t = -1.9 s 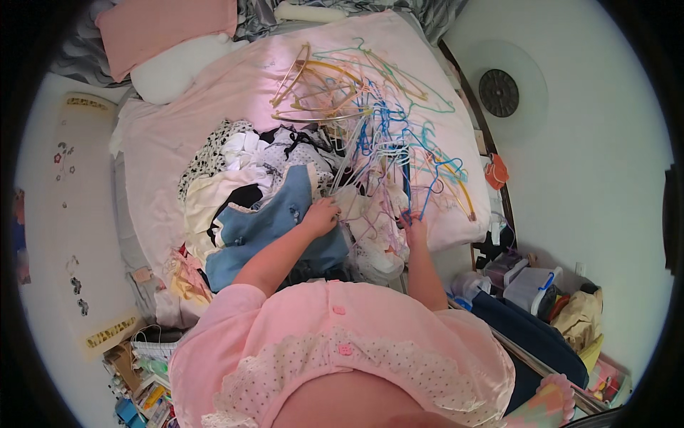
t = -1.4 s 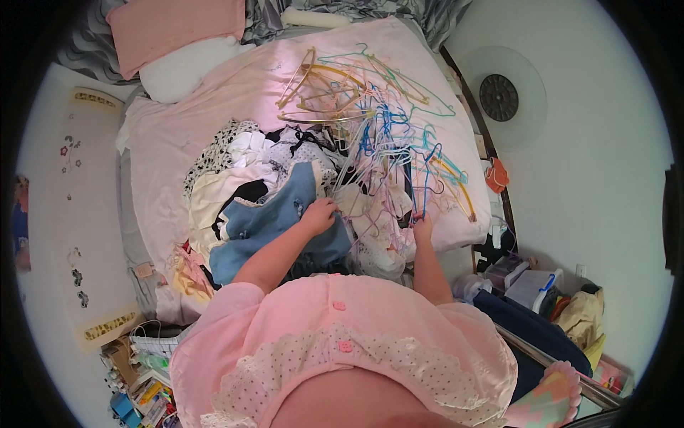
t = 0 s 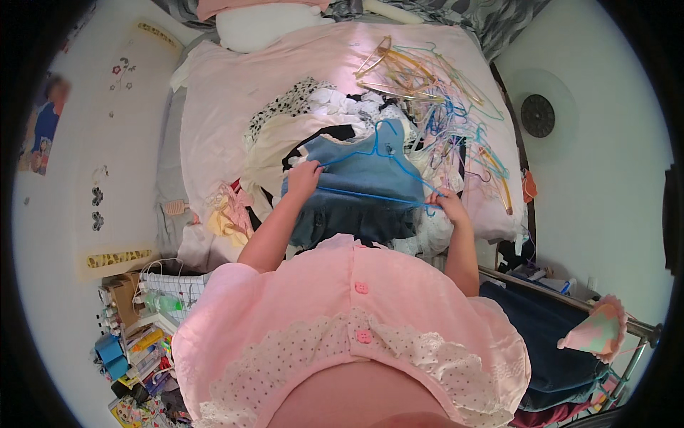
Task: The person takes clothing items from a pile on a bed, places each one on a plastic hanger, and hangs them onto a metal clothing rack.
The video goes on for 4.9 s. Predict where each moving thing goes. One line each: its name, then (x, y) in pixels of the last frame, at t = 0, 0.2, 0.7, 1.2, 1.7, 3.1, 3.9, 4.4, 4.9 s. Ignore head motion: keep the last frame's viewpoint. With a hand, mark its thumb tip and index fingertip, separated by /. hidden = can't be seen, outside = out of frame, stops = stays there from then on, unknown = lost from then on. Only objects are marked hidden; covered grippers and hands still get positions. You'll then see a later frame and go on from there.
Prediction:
blue plastic hanger: (376, 171) (374, 169) (375, 164) (404, 156) (412, 159) (414, 138) (408, 141) (380, 130) (363, 136)
blue denim dress with lace trim: (355, 193) (355, 193) (355, 193) (355, 193) (359, 184) stops
left hand: (322, 169)/(316, 168) (320, 173)/(316, 171) (327, 172)/(323, 171) (314, 162)/(303, 164) (314, 155)/(312, 159) (331, 152)/(318, 133) (323, 147)/(326, 137) (333, 153)/(333, 139) (332, 156)/(330, 146)
right hand: (434, 200)/(434, 200) (418, 183)/(418, 180) (390, 153)/(394, 160) (420, 155)/(421, 163) (432, 162)/(432, 168) (447, 131)/(447, 142) (431, 127)/(432, 137) (393, 125)/(392, 131) (376, 124)/(379, 121)

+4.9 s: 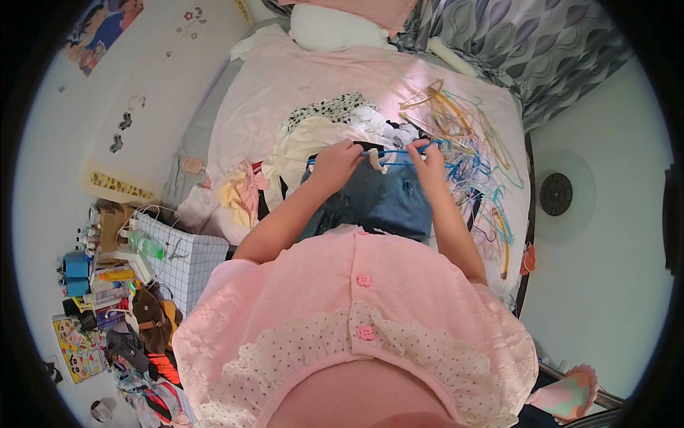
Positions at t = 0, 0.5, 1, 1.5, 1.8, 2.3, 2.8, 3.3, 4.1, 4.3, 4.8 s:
blue plastic hanger: (393, 157) (401, 129) (374, 133) (374, 154) (378, 162) (385, 153) (384, 155) (387, 156) (382, 149) (384, 148) (399, 138)
blue denim dress with lace trim: (379, 198) (355, 197) (360, 196) (370, 195) (370, 200) (371, 197) (369, 202) (375, 201) (367, 203) (368, 203) (369, 196)
left hand: (360, 164)/(361, 155) (344, 145)/(341, 140) (317, 146)/(313, 142) (318, 156)/(312, 153) (322, 160)/(317, 156) (331, 159)/(326, 154) (330, 159)/(324, 155) (332, 161)/(327, 156) (328, 154)/(323, 149) (329, 150)/(325, 147) (331, 154)/(333, 145)
right hand: (409, 149)/(412, 147) (368, 174)/(371, 168) (429, 206)/(434, 198) (452, 186)/(456, 179) (459, 180)/(455, 170) (445, 176)/(451, 162) (449, 184)/(447, 177) (456, 174)/(457, 169) (439, 178)/(442, 169) (438, 177)/(442, 171) (446, 174)/(449, 174)

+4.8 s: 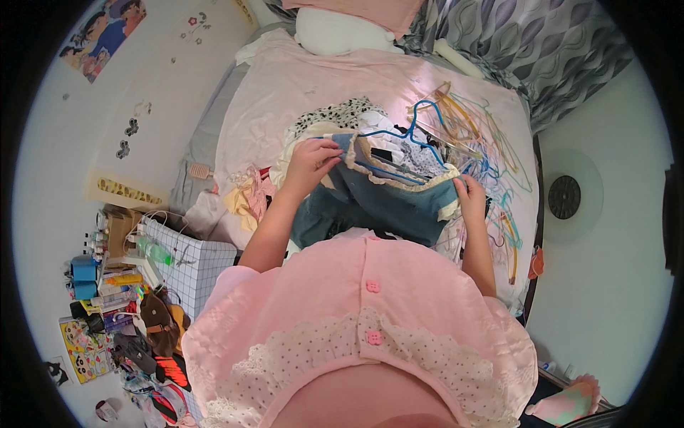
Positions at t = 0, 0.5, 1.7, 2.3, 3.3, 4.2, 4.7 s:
blue plastic hanger: (406, 144) (405, 150) (434, 171) (490, 235) (444, 423) (374, 420) (372, 412)
blue denim dress with lace trim: (376, 203) (381, 205) (376, 213) (390, 262) (370, 387) (333, 405) (330, 395)
left hand: (337, 162)/(339, 153) (343, 156)/(341, 141) (348, 148)/(345, 123) (346, 214)/(343, 176) (355, 309)/(367, 304) (358, 378)/(362, 371) (352, 377)/(361, 372)
right hand: (454, 180)/(457, 180) (455, 181)/(458, 179) (464, 215)/(470, 212) (487, 304)/(495, 298) outside outside outside

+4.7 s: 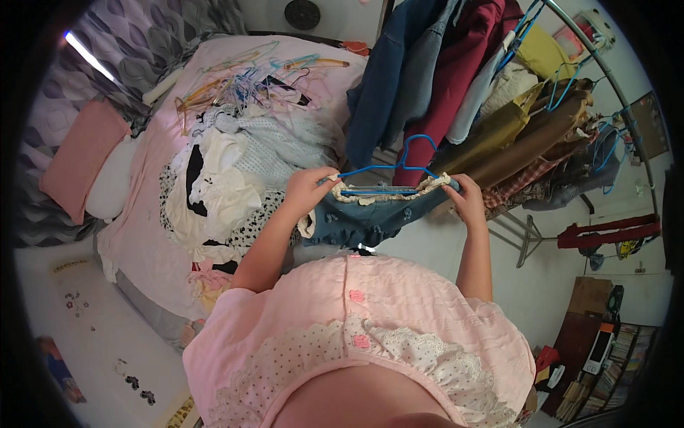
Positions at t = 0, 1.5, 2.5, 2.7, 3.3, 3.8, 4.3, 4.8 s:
blue plastic hanger: (398, 171) (542, 230) (534, 252) (538, 242) (513, 208) (513, 200) (511, 210) (514, 226)
blue denim dress with lace trim: (372, 216) (512, 245) (493, 281) (486, 274) (473, 240) (478, 248) (469, 255) (475, 257)
left hand: (338, 182)/(337, 175) (511, 253)/(515, 244) (520, 225)/(526, 222) (521, 221)/(522, 218) (501, 209)/(503, 205) (496, 207)/(496, 202) (499, 217)/(501, 210) (502, 220)/(504, 215)
right hand: (445, 189)/(450, 181) (519, 238)/(525, 236) (546, 301)/(544, 293) (552, 290)/(551, 281) (554, 257)/(555, 256) (557, 257)/(565, 250) (548, 258)/(551, 252) (543, 271)/(540, 274)

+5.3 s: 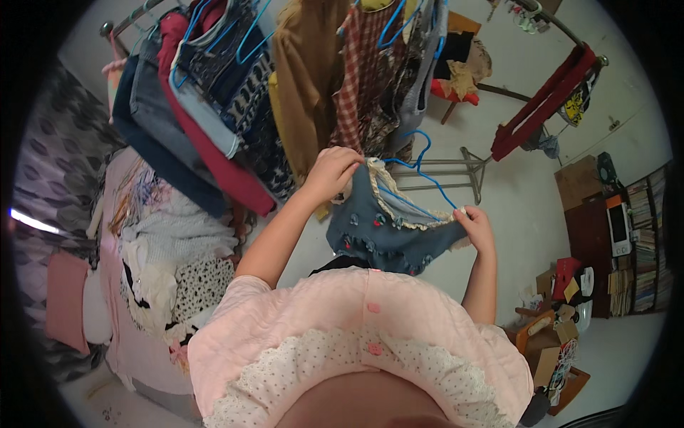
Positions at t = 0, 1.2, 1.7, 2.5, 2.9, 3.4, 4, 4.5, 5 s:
blue plastic hanger: (415, 173) (472, 37) (458, 9) (444, 8) (442, 18) (442, 18) hidden hidden hidden
blue denim dress with lace trim: (391, 233) (445, 122) (442, 101) (433, 100) (432, 82) (432, 82) hidden hidden hidden
left hand: (357, 167)/(361, 161) (449, 79)/(460, 62) (443, 72)/(451, 60) (432, 74)/(443, 55) (423, 89)/(431, 64) (333, 181)/(305, 158) (259, 319)/(222, 335) (211, 322)/(184, 334) unknown
right hand: (455, 212)/(458, 222) (480, 79)/(477, 72) (469, 44)/(465, 40) (452, 53)/(463, 35) (429, 79)/(442, 53) (345, 151)/(336, 113) (252, 298)/(212, 279) (200, 290)/(170, 275) (159, 296)/(136, 283)

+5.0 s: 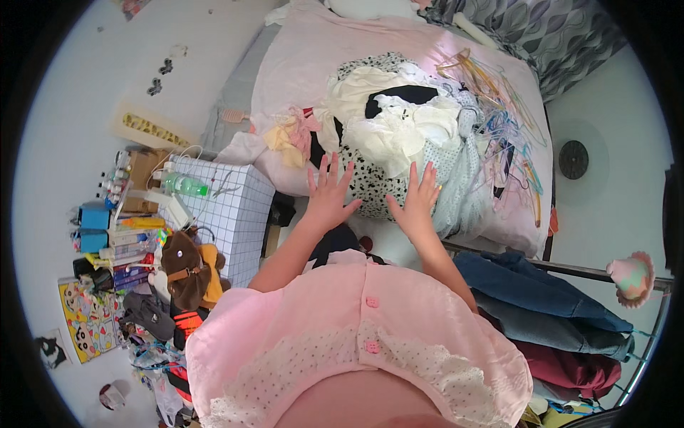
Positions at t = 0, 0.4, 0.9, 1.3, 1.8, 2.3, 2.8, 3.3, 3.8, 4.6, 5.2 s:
cream white blouse: (401, 134) (401, 134) (401, 134) (401, 134) (407, 145) (410, 143) (410, 113) (418, 111) (413, 104) (408, 89) (418, 106)
right hand: (390, 198)/(415, 165) (411, 168)/(437, 140) (408, 140)/(430, 116) (432, 144)/(448, 124) (435, 163)/(445, 143) (441, 152)/(450, 142) (424, 103)/(422, 99) (482, 101)/(482, 96) (464, 111)/(464, 100) (461, 91)/(462, 91) (446, 131)/(453, 130)

